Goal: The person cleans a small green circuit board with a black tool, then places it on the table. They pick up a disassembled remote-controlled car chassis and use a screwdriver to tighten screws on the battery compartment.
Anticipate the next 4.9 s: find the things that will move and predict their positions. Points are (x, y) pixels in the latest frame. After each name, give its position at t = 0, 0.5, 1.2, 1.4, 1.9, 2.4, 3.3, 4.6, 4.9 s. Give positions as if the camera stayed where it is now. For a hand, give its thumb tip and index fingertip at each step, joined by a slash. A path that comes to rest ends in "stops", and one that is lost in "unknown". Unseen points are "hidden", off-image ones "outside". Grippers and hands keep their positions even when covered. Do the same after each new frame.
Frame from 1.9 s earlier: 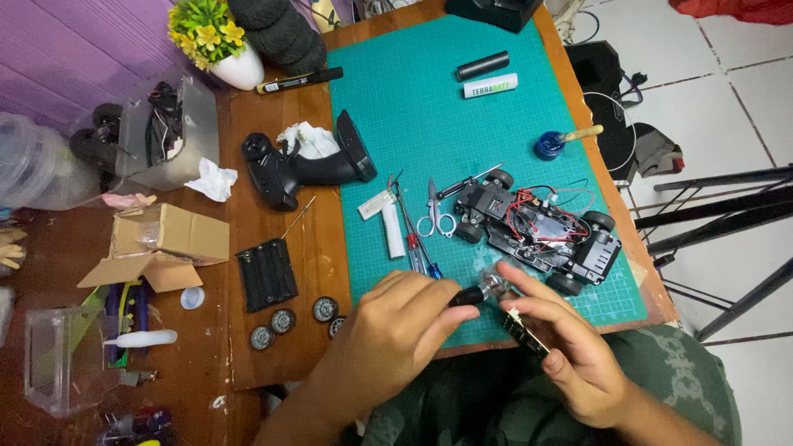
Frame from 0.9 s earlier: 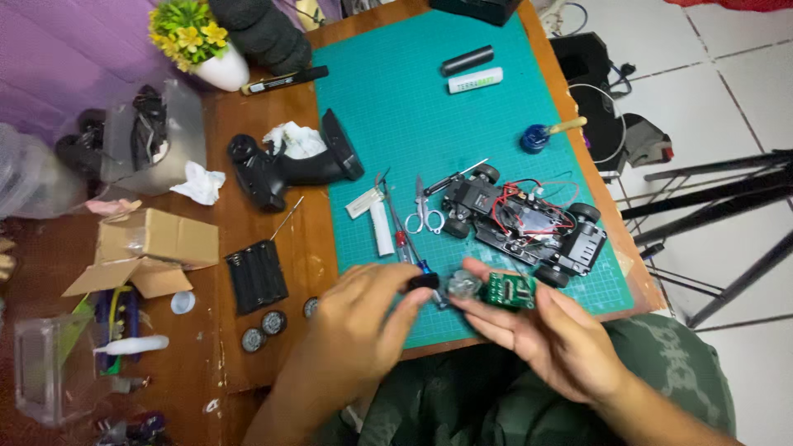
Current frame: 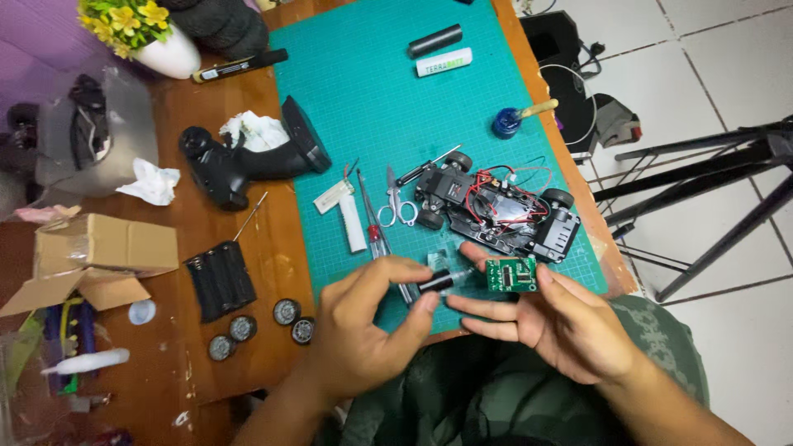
small green circuit board: (511, 275) (534, 318) (530, 320) (527, 321) (527, 319) (521, 318) (517, 318) (516, 310) (516, 309)
black bottle cap with brush: (435, 284) (485, 317) (508, 325) (507, 326) (509, 327) (508, 332) (509, 341) (522, 337) (510, 334)
left hand: (429, 295)/(416, 276) (473, 333)/(471, 310) (493, 345)/(496, 322) (497, 350)/(498, 322) (502, 352)/(496, 324) (499, 359)/(499, 328) (497, 363)/(496, 331) (514, 363)/(512, 335) (504, 360)/(499, 333)
right hand: (544, 264)/(485, 244) (568, 299)/(497, 307) (561, 302)/(495, 310) (557, 303)/(493, 306) (558, 303)/(494, 306) (554, 306)/(495, 304) (550, 304)/(492, 305) (551, 300)/(494, 297) (551, 302)/(490, 295)

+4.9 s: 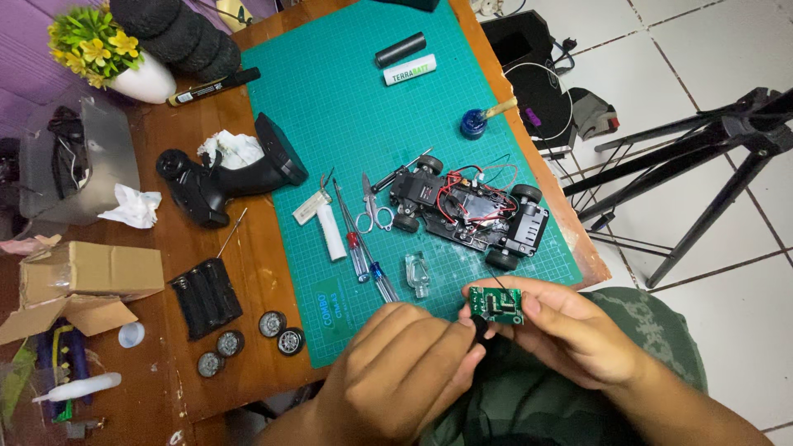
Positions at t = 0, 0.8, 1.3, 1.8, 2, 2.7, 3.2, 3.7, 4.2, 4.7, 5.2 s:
small green circuit board: (496, 305) (495, 298) (498, 306) (503, 320) (503, 323) (501, 317) (499, 320) (501, 321) (500, 317) (498, 317) (501, 325)
black bottle cap with brush: (478, 328) (480, 328) (485, 346) hidden hidden hidden (468, 296) (468, 319) (480, 323) (472, 309) (456, 299)
left hand: (475, 355)/(466, 328) (491, 367)/(481, 339) (481, 377)/(468, 350) (496, 368)/(485, 336) (499, 367)/(488, 335) (499, 349)/(488, 322) (470, 319)/(456, 295) (463, 341)/(456, 312) (478, 350)/(468, 323) (470, 340)/(457, 307) (450, 312)/(442, 282)
right hand: (528, 297)/(471, 293) (528, 303)/(477, 275) (532, 309)/(476, 284) (540, 309)/(475, 309) (540, 308)/(475, 311) (529, 308)/(468, 305) (527, 300)/(477, 317) (529, 300)/(476, 319) (529, 299)/(471, 308) (526, 299)/(477, 314) (533, 302)/(479, 317)

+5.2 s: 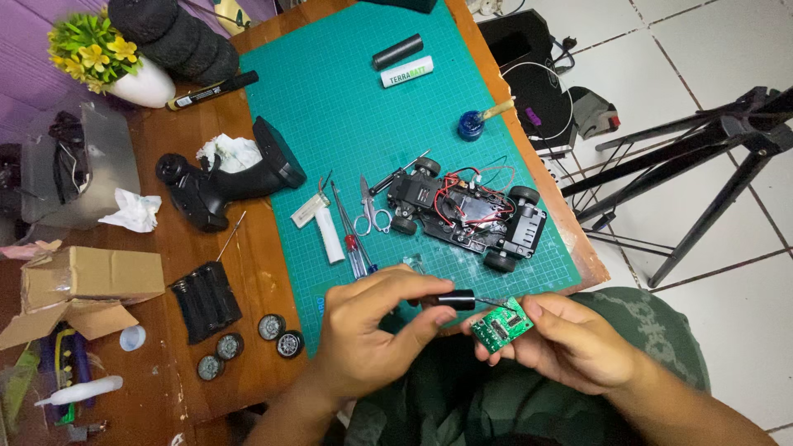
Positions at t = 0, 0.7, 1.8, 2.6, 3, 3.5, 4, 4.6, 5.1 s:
small green circuit board: (502, 326) (497, 317) (496, 333) (491, 329) (493, 331) (501, 315) stops
black bottle cap with brush: (455, 300) (461, 315) (455, 310) (459, 318) (459, 315) (457, 334) (458, 332) (437, 316) (468, 342)
left hand: (449, 313)/(441, 283) (461, 335)/(450, 305) (451, 323)/(446, 292) (456, 336)/(450, 305) (456, 333)/(450, 302) (453, 352)/(440, 321) (448, 351)/(442, 321) (437, 337)/(428, 312) (461, 373)/(455, 343)
right hand: (535, 303)/(480, 318) (524, 301)/(474, 310) (523, 310)/(477, 331) (521, 308)/(485, 337) (519, 304)/(482, 337) (529, 287)/(477, 316) stops

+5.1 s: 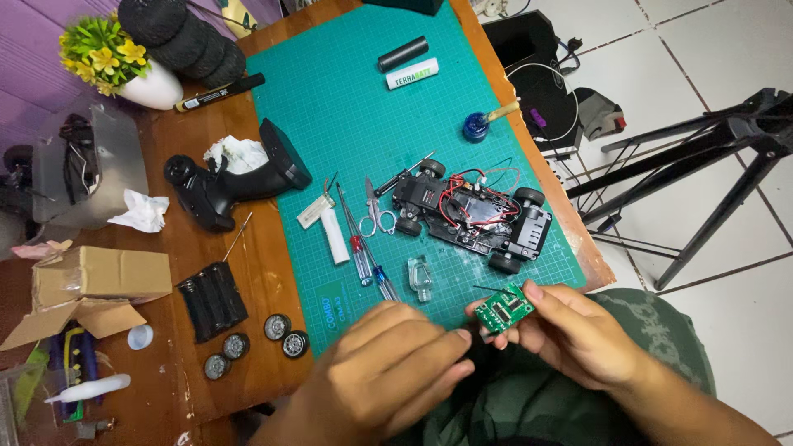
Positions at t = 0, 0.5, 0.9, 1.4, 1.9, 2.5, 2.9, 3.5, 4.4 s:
small green circuit board: (504, 310) (504, 311) (501, 306) (498, 303) (494, 286) (478, 272) stops
black bottle cap with brush: (471, 339) (466, 331) (494, 330) (499, 340) (353, 283) (346, 280) (323, 269) (369, 335) (416, 327)
small clear glass bottle: (420, 276) (420, 276) (420, 276) (420, 276) (420, 276) (420, 276) (416, 264) (457, 302) (459, 318)
left hand: (464, 370)/(458, 340) (457, 361)/(454, 330) (486, 355)/(482, 326) (493, 366)/(487, 334) (346, 291)/(334, 270) (346, 289)/(334, 268) (321, 278)/(309, 260) (371, 342)/(357, 321) (423, 347)/(406, 318)
right hand: (534, 284)/(483, 310) (532, 285)/(480, 312) (529, 286)/(479, 304) (528, 288)/(480, 301) (517, 277)/(479, 268) (497, 296)/(491, 266) (443, 277)/(394, 274) (461, 326)/(444, 288) (466, 347)/(440, 300)

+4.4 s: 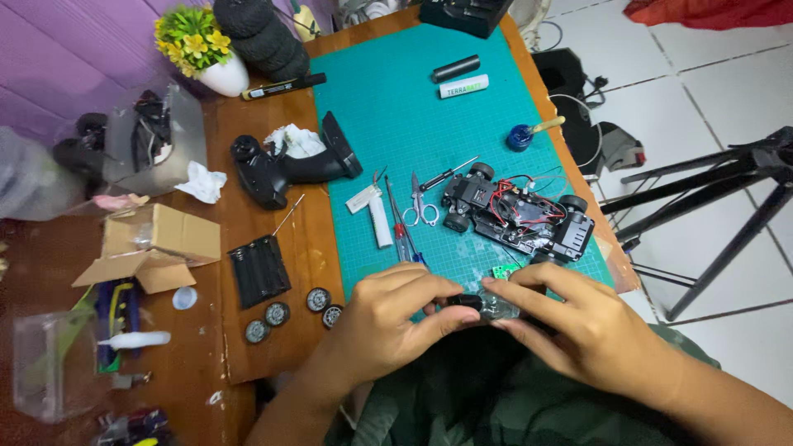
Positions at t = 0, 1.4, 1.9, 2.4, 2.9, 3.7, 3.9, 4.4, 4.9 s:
black bottle cap with brush: (465, 304) (480, 323) (514, 336) hidden hidden outside (9, 199) hidden hidden
small clear glass bottle: (499, 305) (506, 317) (512, 328) (527, 330) (517, 360) outside (55, 210) hidden hidden
left hand: (471, 323)/(456, 295) (515, 360)/(480, 308) (514, 362)/(509, 332) (525, 366)/(520, 356) (496, 411)/(495, 383) outside (25, 208)/(11, 193) (110, 204)/(113, 198) (120, 205)/(116, 193)
right hand: (506, 331)/(489, 283) (525, 338)/(505, 294) (532, 344)/(506, 312) (538, 344)/(510, 319) (529, 362)/(500, 350) (554, 405)/(528, 380) (535, 384)/(515, 363) (655, 401)/(634, 382) (653, 394)/(646, 357)

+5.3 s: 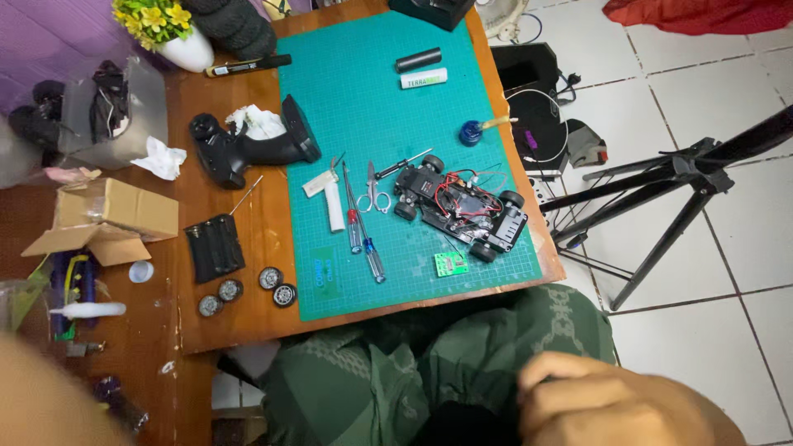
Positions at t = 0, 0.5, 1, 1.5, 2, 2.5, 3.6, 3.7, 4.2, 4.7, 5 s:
small green circuit board: (450, 264) (450, 264) (444, 276) (298, 257) (308, 258) hidden (319, 258) stops
black RC car chassis with red wires: (460, 207) (460, 207) (460, 207) (460, 207) (460, 207) (459, 211) (494, 242) (491, 245) (490, 268) (523, 287) (532, 276)
thin black screwdriver: (401, 164) (401, 164) (401, 164) (401, 164) (401, 164) (401, 164) (390, 142) (364, 150) (318, 233) (429, 206) (471, 194)
left hand: (130, 162)/(98, 136) (451, 311)/(435, 264) (438, 296)/(429, 266) (294, 277)/(274, 263) (307, 274)/(276, 250) (357, 269)/(339, 250) (375, 159)/(367, 155) (344, 158)/(337, 160) (338, 232)/(317, 226) (423, 220)/(406, 203) (454, 207)/(445, 194)
right hand: outside (582, 283)/(616, 243) (557, 219)/(579, 177) (515, 212)/(529, 180) (483, 249)/(502, 183) (472, 271)/(487, 197) (524, 287)/(530, 216) (523, 285)/(529, 221) (531, 306)/(525, 261) (562, 326)/(565, 269) (568, 323)/(575, 257)

